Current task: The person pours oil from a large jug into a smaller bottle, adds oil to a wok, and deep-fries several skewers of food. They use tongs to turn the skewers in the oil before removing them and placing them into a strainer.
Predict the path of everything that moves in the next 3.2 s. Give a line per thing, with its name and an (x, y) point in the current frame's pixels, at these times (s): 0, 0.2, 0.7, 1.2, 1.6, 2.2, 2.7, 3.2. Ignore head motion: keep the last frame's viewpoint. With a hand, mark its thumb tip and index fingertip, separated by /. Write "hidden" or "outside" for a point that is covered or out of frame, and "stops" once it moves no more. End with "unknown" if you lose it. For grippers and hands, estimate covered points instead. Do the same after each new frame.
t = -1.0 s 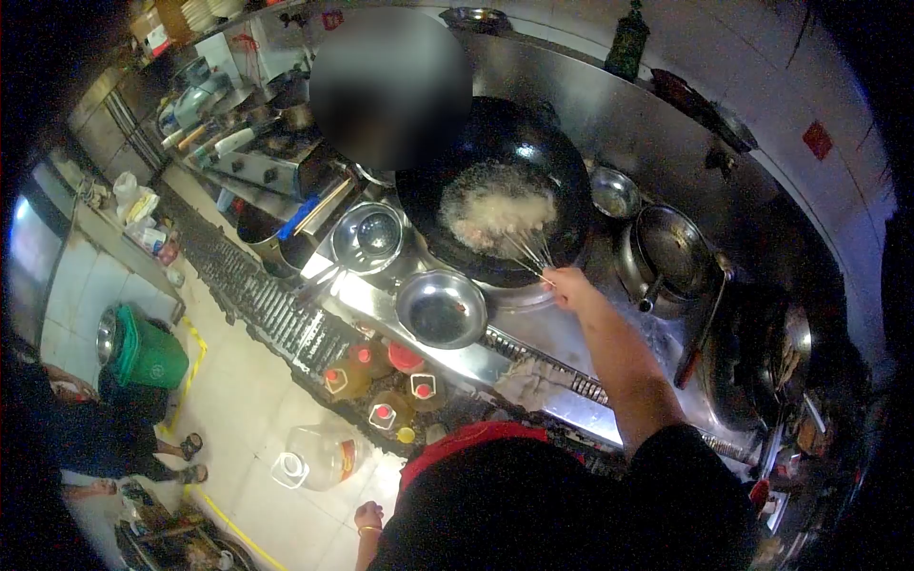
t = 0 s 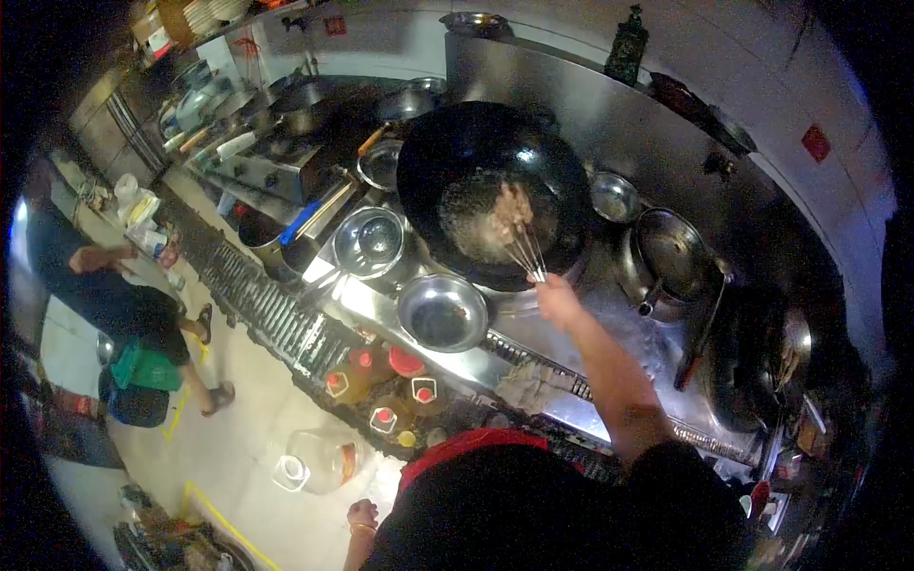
bunch of meat skewers: (517, 224) (515, 237) (517, 245) (513, 246) (511, 247) (510, 191) (601, 178) (828, 362)
left hand: (368, 501)/(369, 503) (367, 500)/(368, 501) (371, 504)/(376, 508) (367, 504)/(369, 507) (351, 488)/(350, 494) (341, 473)/(340, 479) (381, 435)/(382, 442) (479, 437)/(475, 438)
right hand: (537, 284)/(530, 281) (538, 280)/(530, 280) (534, 275)/(529, 285) (534, 274)/(526, 282) (522, 279)/(519, 284) (532, 265)/(531, 270) (598, 255)/(599, 256) (808, 396)/(804, 395)

